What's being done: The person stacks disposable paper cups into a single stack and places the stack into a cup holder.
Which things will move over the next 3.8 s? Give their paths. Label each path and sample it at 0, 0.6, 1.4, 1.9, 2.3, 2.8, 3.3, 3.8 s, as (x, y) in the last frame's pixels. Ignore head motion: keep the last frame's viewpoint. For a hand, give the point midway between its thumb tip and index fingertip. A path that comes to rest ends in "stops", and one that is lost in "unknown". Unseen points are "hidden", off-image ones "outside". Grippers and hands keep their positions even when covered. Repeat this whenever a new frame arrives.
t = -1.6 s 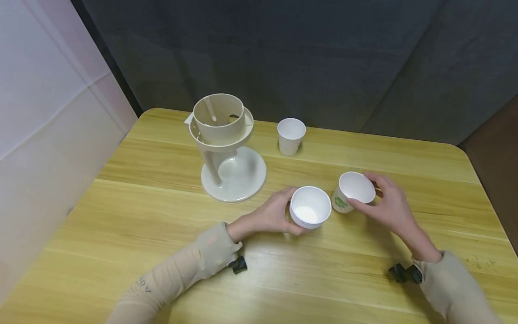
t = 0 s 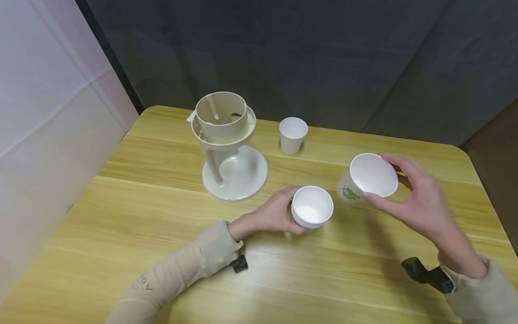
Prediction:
white paper cup with green print: (368, 178) (331, 184) (316, 200) (314, 203) stops
right hand: (361, 179) (322, 184) (304, 200) (302, 204) (301, 205) (302, 205) (319, 189) (322, 175)

